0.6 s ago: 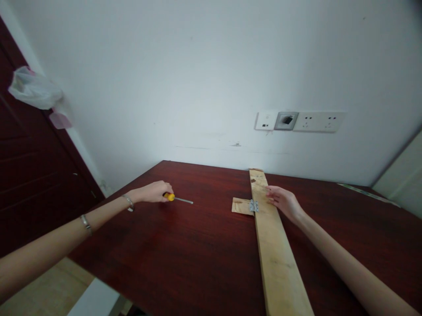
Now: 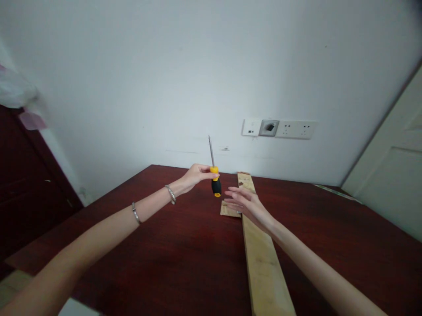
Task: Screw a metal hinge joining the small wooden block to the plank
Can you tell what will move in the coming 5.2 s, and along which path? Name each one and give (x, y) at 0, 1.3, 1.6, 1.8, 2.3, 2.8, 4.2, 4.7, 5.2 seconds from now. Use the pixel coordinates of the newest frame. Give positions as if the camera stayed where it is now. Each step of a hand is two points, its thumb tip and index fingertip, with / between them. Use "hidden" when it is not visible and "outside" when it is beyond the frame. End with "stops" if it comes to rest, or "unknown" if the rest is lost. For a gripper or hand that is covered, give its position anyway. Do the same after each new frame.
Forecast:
yellow and black screwdriver: (214, 170) (271, 166) (260, 168) (253, 170) (249, 173) (247, 176) stops
left hand: (219, 177)/(220, 175) (236, 219)/(235, 195) (233, 221)/(234, 197) (233, 222)/(234, 199) (233, 221)/(233, 204) stops
right hand: (233, 193)/(229, 189) (273, 147)/(270, 143) (261, 154)/(263, 146) (256, 157)/(259, 149) (252, 163)/(256, 153) (248, 166)/(252, 157) stops

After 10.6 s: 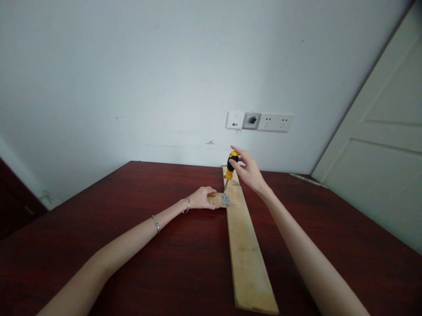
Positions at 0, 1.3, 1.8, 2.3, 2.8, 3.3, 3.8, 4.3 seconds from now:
right hand: (231, 161)/(230, 148) (229, 165)/(227, 151) (227, 165)/(225, 152) (228, 165)/(226, 154) (227, 165)/(226, 153) (229, 168)/(227, 149) (223, 169)/(227, 152) (229, 166)/(228, 151)

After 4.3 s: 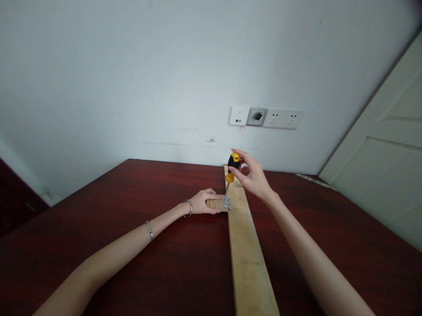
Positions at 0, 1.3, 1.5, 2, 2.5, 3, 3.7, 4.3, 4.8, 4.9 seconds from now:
yellow and black screwdriver: (230, 176) (231, 176) (235, 172) (240, 177) (235, 179) stops
right hand: (232, 169)/(231, 151) (231, 167)/(233, 150) (235, 163)/(240, 145) (242, 167)/(246, 146) (237, 170)/(239, 149) (235, 171)/(237, 150) (229, 174)/(231, 153) (235, 170)/(232, 154) (236, 168)/(235, 153) (235, 169)/(234, 157)

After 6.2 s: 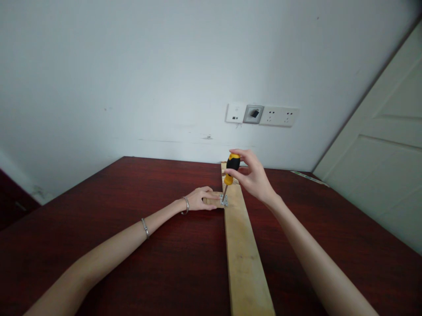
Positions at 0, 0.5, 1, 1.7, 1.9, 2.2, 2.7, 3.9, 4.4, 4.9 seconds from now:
left hand: (215, 208)/(220, 199) (214, 208)/(220, 199) (215, 208)/(221, 193) (216, 208)/(218, 189) stops

